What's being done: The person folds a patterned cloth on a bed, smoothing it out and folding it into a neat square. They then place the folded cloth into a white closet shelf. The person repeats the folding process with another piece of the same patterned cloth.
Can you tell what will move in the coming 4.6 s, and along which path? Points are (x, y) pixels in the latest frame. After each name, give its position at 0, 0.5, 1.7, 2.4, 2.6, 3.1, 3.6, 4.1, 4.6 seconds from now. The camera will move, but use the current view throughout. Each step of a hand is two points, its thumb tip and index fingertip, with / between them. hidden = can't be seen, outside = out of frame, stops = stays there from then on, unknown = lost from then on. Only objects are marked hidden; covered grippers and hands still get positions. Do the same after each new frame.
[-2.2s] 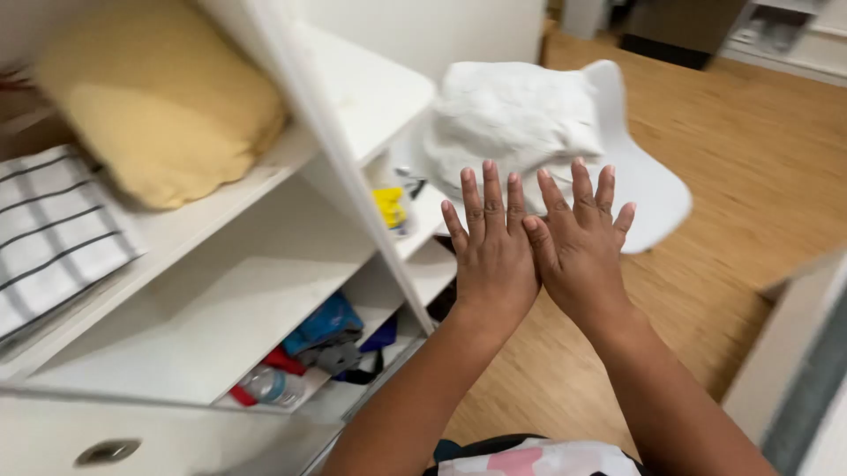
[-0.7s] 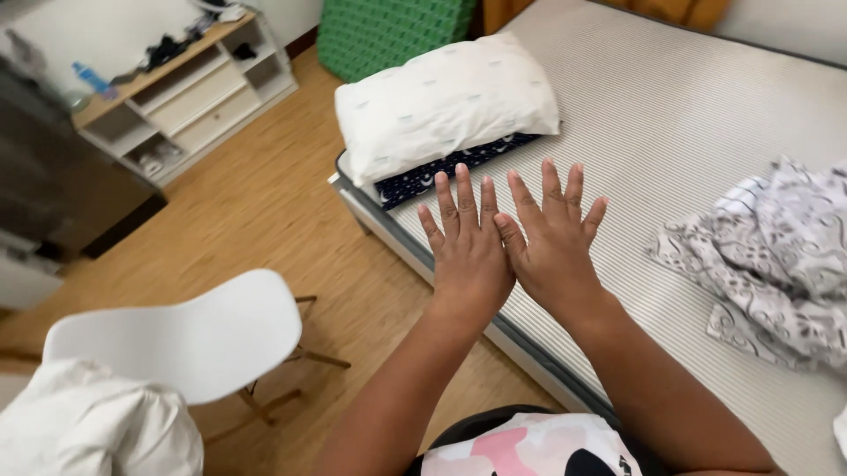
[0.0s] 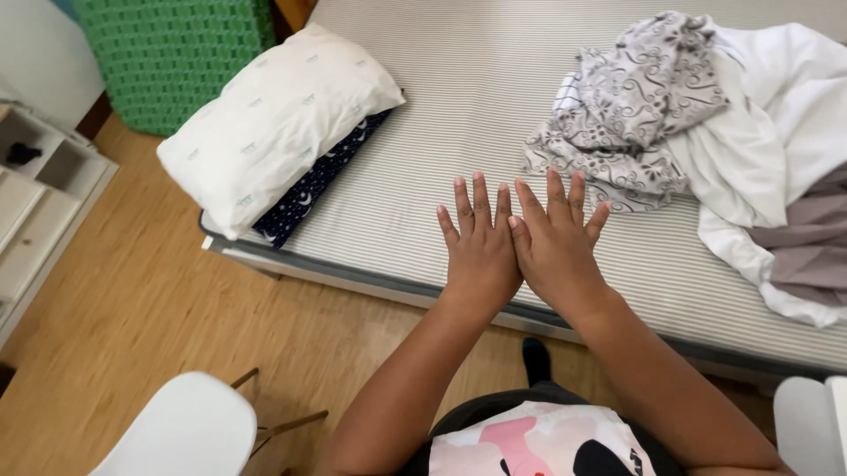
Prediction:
white pillowcase with brown swirl pattern: (589, 169) (589, 169) (598, 190) (583, 188) (586, 202) (566, 182) (569, 213) (570, 176) (572, 181)
left hand: (519, 234)/(501, 187) (568, 239)/(562, 191) (590, 246)/(587, 210) (593, 204)/(586, 180) (572, 158)/(574, 142) (531, 131)/(481, 123) (567, 151)/(578, 134) (503, 165)/(505, 149) (551, 152)/(538, 125)
right hand: (513, 225)/(519, 187) (573, 238)/(586, 206) (622, 246)/(629, 238) (637, 142)/(620, 140) (611, 158)/(610, 139) (611, 156)/(601, 149) (576, 157)/(574, 145) (655, 96)/(660, 83) (614, 119)/(616, 100)

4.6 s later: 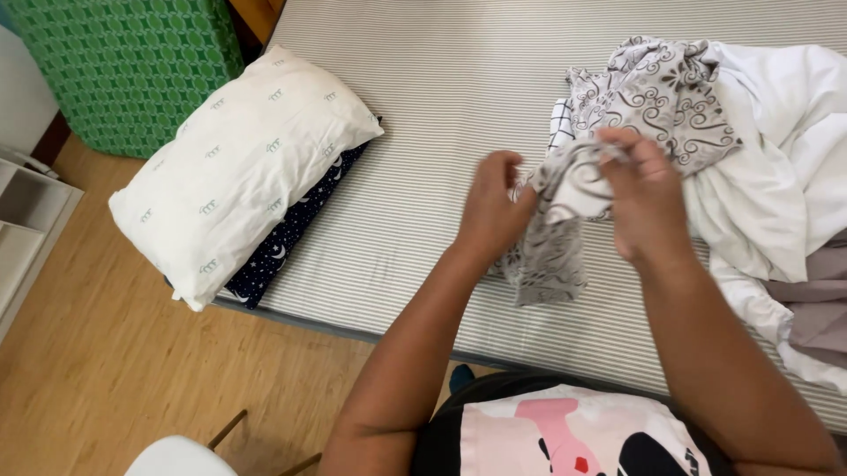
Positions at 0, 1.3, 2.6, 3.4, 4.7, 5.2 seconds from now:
white pillowcase with brown swirl pattern: (559, 218) (477, 229) (458, 188) (471, 245) (486, 250) (482, 226)
left hand: (532, 190)/(515, 159) (407, 180)/(410, 208) (400, 268)/(407, 273) (386, 333)/(369, 322) (461, 256)/(458, 242) (435, 251)/(426, 238)
right hand: (603, 157)/(604, 134) (575, 208)/(560, 192) (545, 254)/(526, 244) (553, 315)/(549, 300) (495, 256)/(493, 248) (526, 241)/(531, 228)

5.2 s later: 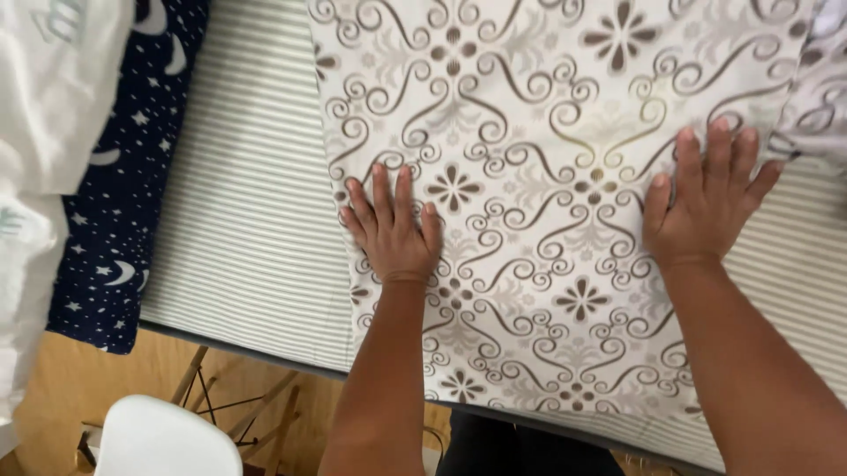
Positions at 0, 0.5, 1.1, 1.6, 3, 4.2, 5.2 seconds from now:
white pillowcase with brown swirl pattern: (549, 132) (555, 121) (564, 104) (571, 75) (549, 23) outside (573, 89)
left hand: (428, 204)/(405, 168) (428, 200)/(404, 163) (428, 197)/(406, 162) (614, 77)/(622, 11) outside outside (453, 80)/(425, 34)
right hand: (662, 177)/(683, 134) (685, 171)/(700, 139) outside outside outside outside (703, 28)/outside

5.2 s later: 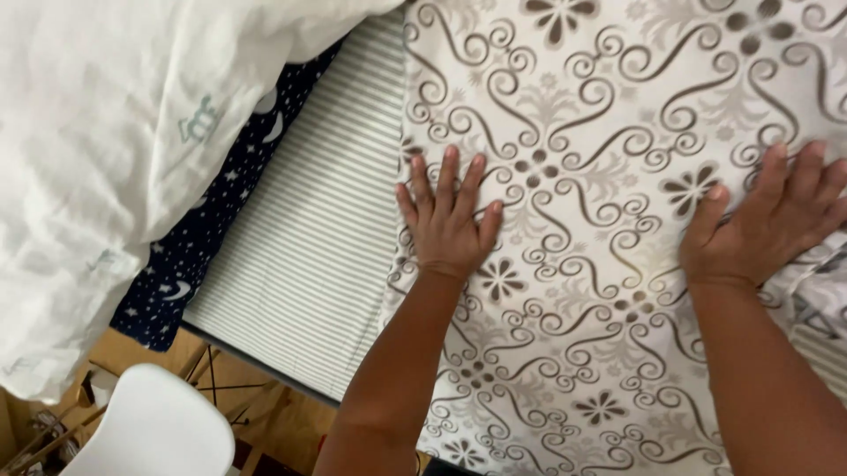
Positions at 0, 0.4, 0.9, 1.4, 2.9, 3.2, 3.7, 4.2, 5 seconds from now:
white pillowcase with brown swirl pattern: (602, 231) (585, 246) (556, 250) (533, 252) (511, 356) (498, 412) (489, 393) (501, 296) (533, 251)
left hand: (498, 200)/(481, 158) (492, 220)/(472, 176) (443, 390)/(434, 360) (383, 394)/(348, 381) outside/(361, 472) (323, 470)/(334, 453) (298, 399)/(287, 378) (296, 265)/(302, 255) (322, 137)/(325, 140)
right hand: (730, 201)/(780, 154) (695, 209)/(758, 163) (586, 411)/(596, 381) (615, 452)/(688, 448) outside outside outside (800, 289)/(816, 280) (827, 119)/(826, 113)

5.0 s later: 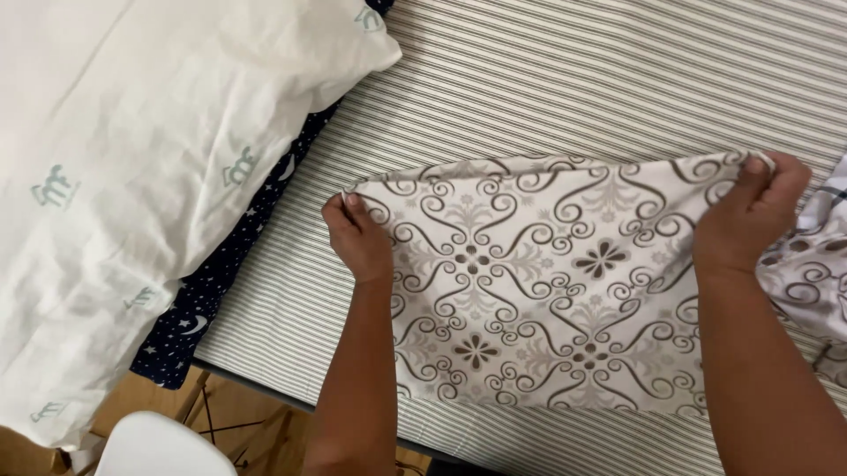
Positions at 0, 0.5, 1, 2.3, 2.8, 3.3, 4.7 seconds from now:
white pillowcase with brown swirl pattern: (543, 284) (544, 284) (539, 300) (534, 310) (532, 307) (503, 306) (559, 300)
left hand: (354, 196)/(354, 198) (368, 185)/(354, 185) (461, 282)/(415, 254) (444, 375)/(423, 340) (445, 380)/(424, 342) (379, 379)/(357, 344) (435, 185)/(433, 150)
right hand: (762, 168)/(760, 163) (745, 172)/(739, 164) (629, 261)/(684, 242) (600, 365)/(638, 336) (610, 364)/(642, 329) (393, 337)/(386, 307) (507, 389)/(504, 378)

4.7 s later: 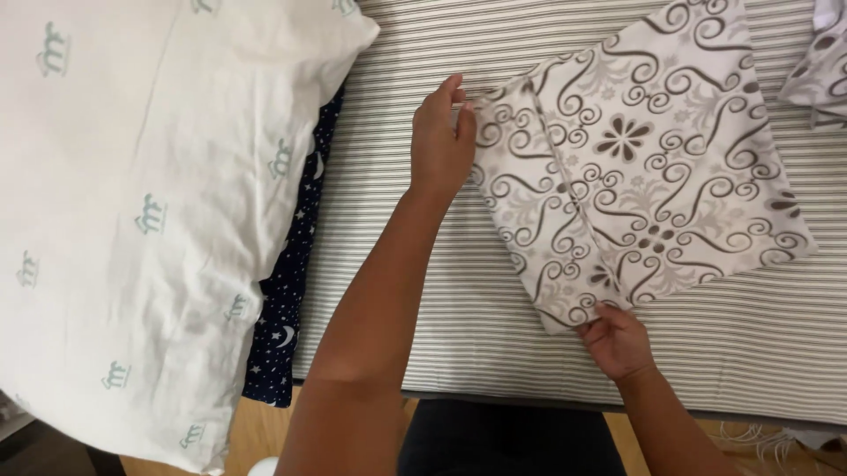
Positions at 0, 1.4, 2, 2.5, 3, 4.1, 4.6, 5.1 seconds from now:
white pillowcase with brown swirl pattern: (629, 178) (636, 172) (623, 156) (622, 151) (635, 139) (580, 177) (577, 178) (579, 166)
left hand: (470, 109)/(458, 75) (544, 166)/(531, 127) (537, 134)/(534, 94) (654, 127)/(677, 86) (668, 14)/outside (563, 68)/(550, 25) (531, 88)/(545, 73) (647, 172)/(662, 152)
right hand: (605, 302)/(598, 292) (594, 300)/(617, 276) (570, 286)/(581, 258) (640, 185)/(657, 155) (697, 184)/(722, 158) (647, 288)/(644, 265) (637, 289)/(639, 276) (640, 241)/(636, 221)

